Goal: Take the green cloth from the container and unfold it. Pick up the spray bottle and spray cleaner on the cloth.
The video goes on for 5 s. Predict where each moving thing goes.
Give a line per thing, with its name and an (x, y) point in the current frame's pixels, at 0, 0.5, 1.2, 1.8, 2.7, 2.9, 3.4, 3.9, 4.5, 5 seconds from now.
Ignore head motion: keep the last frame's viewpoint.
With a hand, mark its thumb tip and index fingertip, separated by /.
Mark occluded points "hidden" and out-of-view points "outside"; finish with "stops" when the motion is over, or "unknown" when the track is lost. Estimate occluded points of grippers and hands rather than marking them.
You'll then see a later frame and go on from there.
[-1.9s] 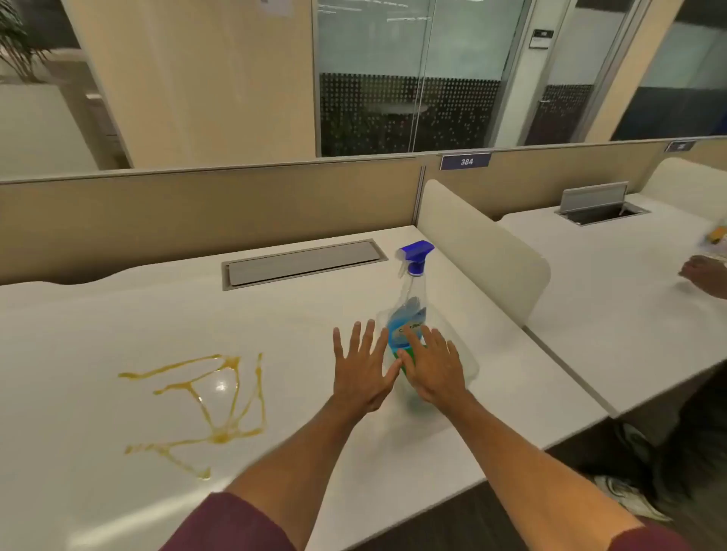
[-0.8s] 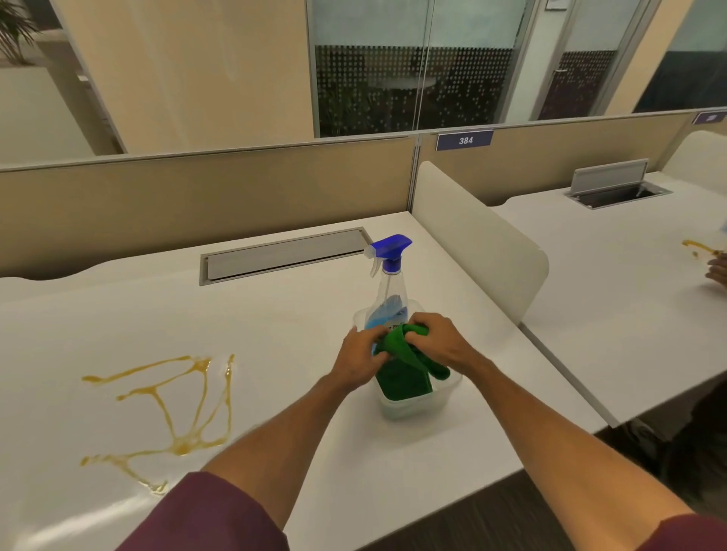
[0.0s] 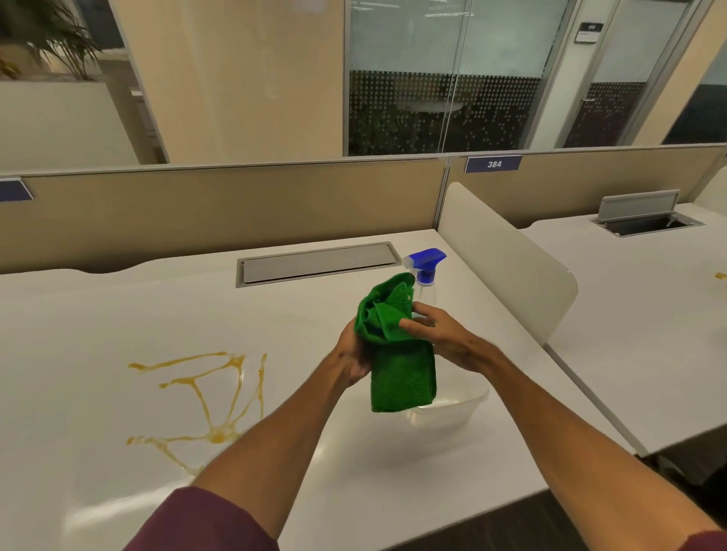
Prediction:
green cloth: (396, 347) (329, 358) (291, 346) (278, 338) (272, 344) (267, 341) (261, 346) (254, 323) (250, 318) (221, 300)
spray bottle with blue nozzle: (424, 295) (424, 295) (424, 295) (424, 295) (424, 295) (424, 295) (424, 295) (424, 295) (418, 318) (420, 304)
left hand: (377, 309)/(403, 313) (300, 328)/(317, 325) (252, 318)/(282, 319) (247, 323)/(254, 312) (223, 295)/(240, 302) (199, 291)/(223, 312) (177, 294)/(225, 307) (168, 271)/(217, 286) (154, 265)/(208, 279) (117, 235)/(176, 248)
right hand: (395, 329)/(388, 311) (328, 312)/(321, 326) (314, 304)/(299, 322) (291, 312)/(289, 296) (269, 299)/(279, 293) (267, 293)/(279, 290) (297, 306)/(309, 296) (410, 297)/(416, 321) (410, 284)/(422, 272) (402, 253)/(406, 243)

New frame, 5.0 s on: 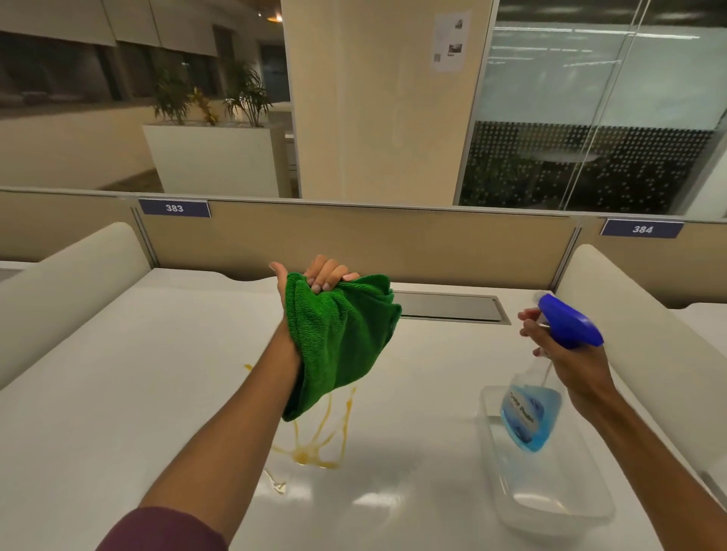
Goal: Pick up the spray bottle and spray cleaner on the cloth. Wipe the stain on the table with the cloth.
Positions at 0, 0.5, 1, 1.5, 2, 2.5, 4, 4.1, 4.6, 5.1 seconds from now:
green cloth: (337, 333) (321, 319) (305, 312) (300, 307) (303, 314) (305, 331) (301, 339) (297, 343) (279, 375) (300, 388)
spray bottle with blue nozzle: (538, 384) (413, 406) (392, 407) (391, 411) (401, 412) (443, 371) (464, 372) stops
left hand: (270, 262)/(313, 281) (252, 256)/(295, 272) (235, 252)/(276, 266) (229, 250)/(270, 263) (232, 257)/(273, 271) (239, 273)/(278, 289) (274, 269)/(277, 296) (273, 271)/(273, 297) (246, 287)/(244, 318) (267, 387)/(297, 335)
right hand: (525, 322)/(529, 312) (376, 335)/(384, 334) (358, 341)/(363, 337) (358, 351)/(367, 349) (361, 354)/(370, 350) (421, 317)/(428, 311) (383, 351)/(413, 330) (351, 345)/(377, 302) (294, 332)/(295, 327) (303, 348)/(302, 345)

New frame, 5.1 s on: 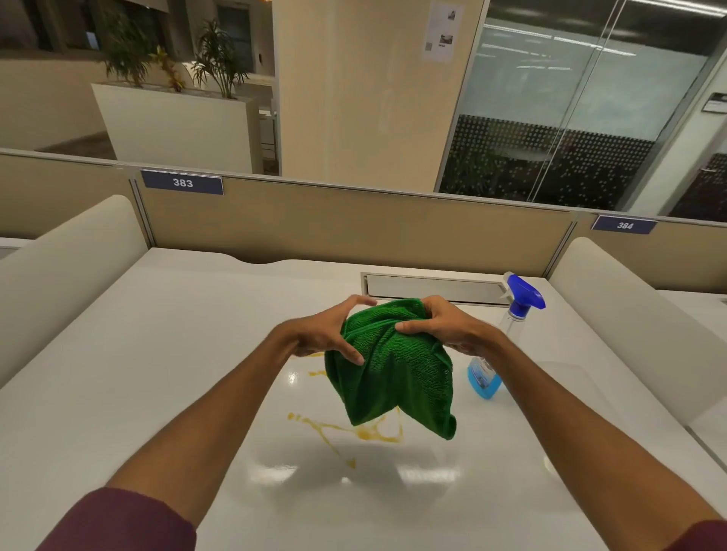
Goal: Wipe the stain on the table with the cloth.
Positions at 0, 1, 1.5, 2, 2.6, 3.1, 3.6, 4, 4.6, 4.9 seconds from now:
green cloth: (392, 366) (429, 384) (429, 400) (393, 385) (354, 382) (322, 362) (323, 389) (329, 443) (335, 462) (425, 436)
left hand: (360, 365)/(377, 316) (407, 423)/(400, 418) (298, 386)/(287, 373) (250, 392)/(238, 368) stops
right hand: (395, 328)/(389, 324) (454, 428)/(454, 422) (400, 380)/(410, 371) (353, 376)/(366, 353) (315, 378)/(325, 353) (279, 363)/(286, 341) (280, 387)/(288, 360) (285, 448)/(293, 410) (288, 464)/(300, 422) (379, 414)/(399, 390)

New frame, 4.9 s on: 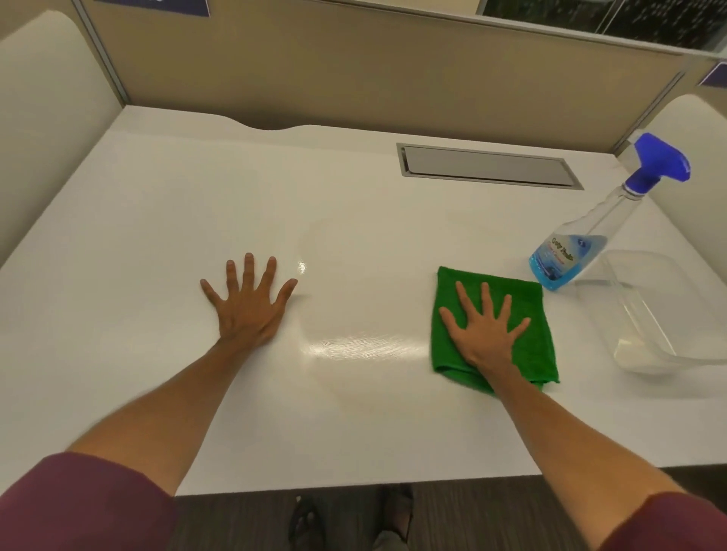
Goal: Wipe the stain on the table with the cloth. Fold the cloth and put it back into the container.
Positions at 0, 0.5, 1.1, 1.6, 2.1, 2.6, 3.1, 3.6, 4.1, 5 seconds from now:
green cloth: (493, 329) (384, 334) (410, 264) (365, 245) (355, 332) (471, 332) (453, 321) (449, 320) (456, 306) (441, 288)
left hand: (290, 283)/(269, 258) (290, 283)/(269, 258) (290, 283)/(269, 255) (289, 281)/(268, 252) (287, 281)/(261, 257) (289, 284)/(263, 257) (313, 277)/(282, 263) (412, 280)/(393, 272) (423, 274)/(425, 268) (407, 258)/(402, 243)
right hand: (440, 307)/(460, 281) (332, 339)/(340, 298) (363, 253)/(377, 228) (315, 241)/(324, 217) (301, 340)/(306, 298) (419, 317)/(436, 282) (407, 299)/(424, 271) (482, 273)/(491, 247) (485, 270)/(491, 263) (482, 265)/(473, 262)

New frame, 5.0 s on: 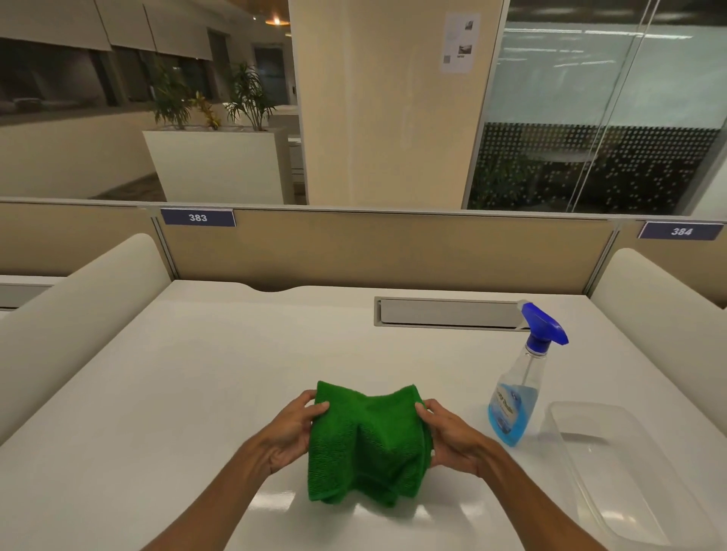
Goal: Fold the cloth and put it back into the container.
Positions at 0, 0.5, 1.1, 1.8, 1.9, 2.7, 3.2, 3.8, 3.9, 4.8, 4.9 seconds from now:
green cloth: (368, 443) (356, 464) (359, 439) (365, 414) (360, 412) (387, 412) (411, 419) (429, 431) (433, 431) (549, 451) (584, 450)
left hand: (331, 413)/(335, 397) (304, 463)/(319, 409) (304, 412)/(317, 397) (315, 428)/(314, 406) (314, 443)/(317, 406) (386, 420)/(385, 384) (396, 425)/(398, 381) (401, 407)/(416, 408) (407, 402)/(414, 393) (543, 436)/(529, 438) (575, 440)/(551, 426)
right hand: (407, 420)/(407, 415) (396, 458)/(385, 428) (419, 435)/(405, 444) (397, 387)/(394, 365) (383, 377)/(376, 357) (414, 352)/(404, 371) (426, 425)/(418, 382) (449, 414)/(436, 400) (454, 412)/(442, 405) (588, 424)/(564, 435) (608, 438)/(587, 436)

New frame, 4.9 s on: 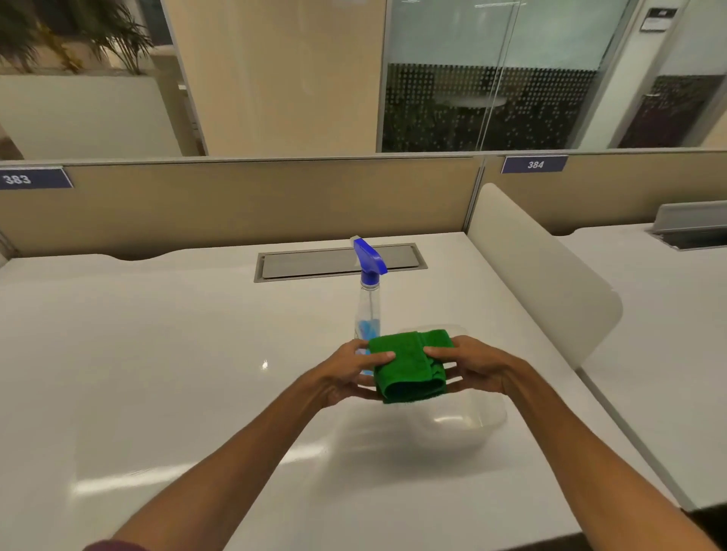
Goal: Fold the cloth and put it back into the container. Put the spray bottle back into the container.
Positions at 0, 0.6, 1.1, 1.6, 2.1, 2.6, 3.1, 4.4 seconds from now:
green cloth: (410, 366) (455, 387) (453, 411) (440, 405) stops
spray bottle with blue nozzle: (368, 309) (368, 309) (368, 309) (368, 309) (368, 309) (368, 312) (380, 289) (432, 324)
left hand: (394, 359)/(384, 351) (443, 387)/(422, 351) (445, 412)/(435, 394) (440, 388)/(425, 358) (413, 376)/(390, 347) (406, 376)/(389, 350) stops
right hand: (423, 352)/(416, 354) (468, 381)/(465, 375) (456, 402)/(460, 394) (456, 369)/(464, 360) (382, 317)/(398, 306) (356, 308)/(370, 294) (376, 282)/(382, 269) (440, 314)/(439, 296)

